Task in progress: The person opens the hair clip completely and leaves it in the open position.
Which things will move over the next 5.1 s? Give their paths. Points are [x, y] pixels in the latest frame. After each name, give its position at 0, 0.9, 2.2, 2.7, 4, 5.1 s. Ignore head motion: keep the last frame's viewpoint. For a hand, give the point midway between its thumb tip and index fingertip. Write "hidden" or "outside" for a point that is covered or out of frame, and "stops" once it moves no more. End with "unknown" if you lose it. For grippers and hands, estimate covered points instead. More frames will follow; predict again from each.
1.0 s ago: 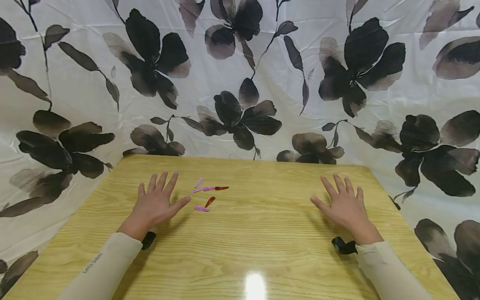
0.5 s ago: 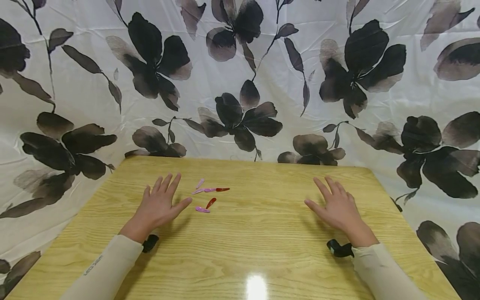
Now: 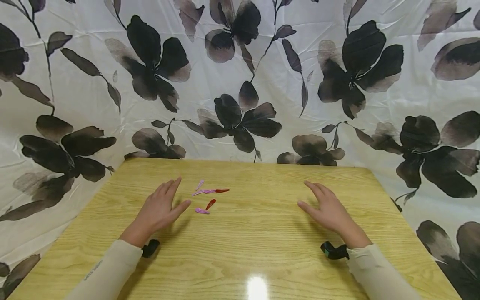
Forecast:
left hand: [179, 189] [183, 193] [187, 199] [189, 201] stops
right hand: [294, 191] [280, 193] [254, 196] [244, 198] [221, 202] [207, 206]

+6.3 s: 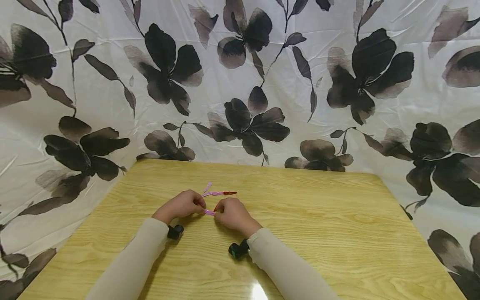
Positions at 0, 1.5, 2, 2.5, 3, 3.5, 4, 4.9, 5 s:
pink snap hair clip: [209, 212] [211, 212] [216, 207] [223, 204] [231, 204] [238, 204] [246, 204] [259, 205] [259, 204]
left hand: [199, 209] [200, 209] [205, 207] [211, 203] [219, 204] [226, 204] [235, 203] [247, 204] [248, 204]
right hand: [209, 213] [211, 213] [217, 209] [223, 204] [230, 202] [237, 203] [245, 204] [257, 204] [258, 204]

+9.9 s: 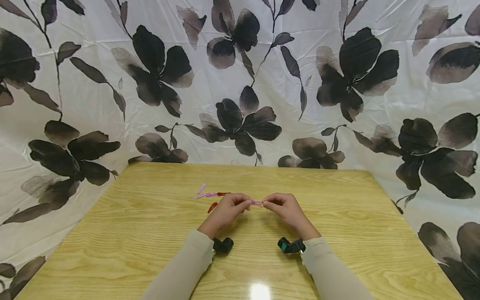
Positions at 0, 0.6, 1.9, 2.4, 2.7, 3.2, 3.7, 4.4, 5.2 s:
pink snap hair clip: [257, 203] [256, 205] [256, 213] [255, 216] stops
left hand: [246, 201] [245, 203] [244, 211] [243, 213] [243, 214] [243, 215] [243, 216] [240, 214] [233, 206]
right hand: [255, 201] [255, 205] [254, 213] [254, 215] [254, 216] [254, 217] [254, 217] [254, 216] [247, 208]

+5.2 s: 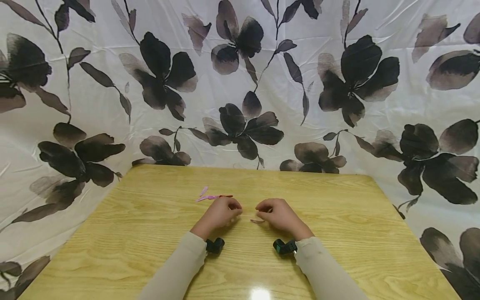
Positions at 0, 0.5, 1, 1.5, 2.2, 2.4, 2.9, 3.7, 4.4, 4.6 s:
left hand: [235, 209] [226, 204] [217, 202] [210, 202] [204, 203] [203, 205] [203, 208] stops
right hand: [249, 210] [244, 205] [235, 202] [226, 201] [215, 201] [213, 201] [209, 202] [211, 204] stops

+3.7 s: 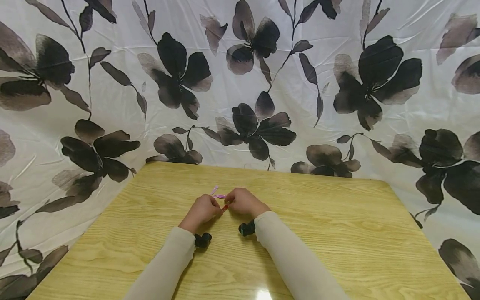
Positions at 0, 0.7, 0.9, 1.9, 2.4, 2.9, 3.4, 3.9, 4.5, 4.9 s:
red snap hair clip: [224, 208] [224, 209] [225, 209] [225, 205] [229, 201] [234, 198] [240, 198] [247, 199] [255, 200] [260, 202]
left hand: [215, 210] [214, 210] [214, 210] [215, 206] [218, 201] [223, 198] [229, 198] [235, 199] [244, 200] [249, 201]
right hand: [221, 203] [221, 206] [222, 206] [225, 206] [227, 202] [231, 199] [238, 199] [244, 200] [252, 201] [257, 203]

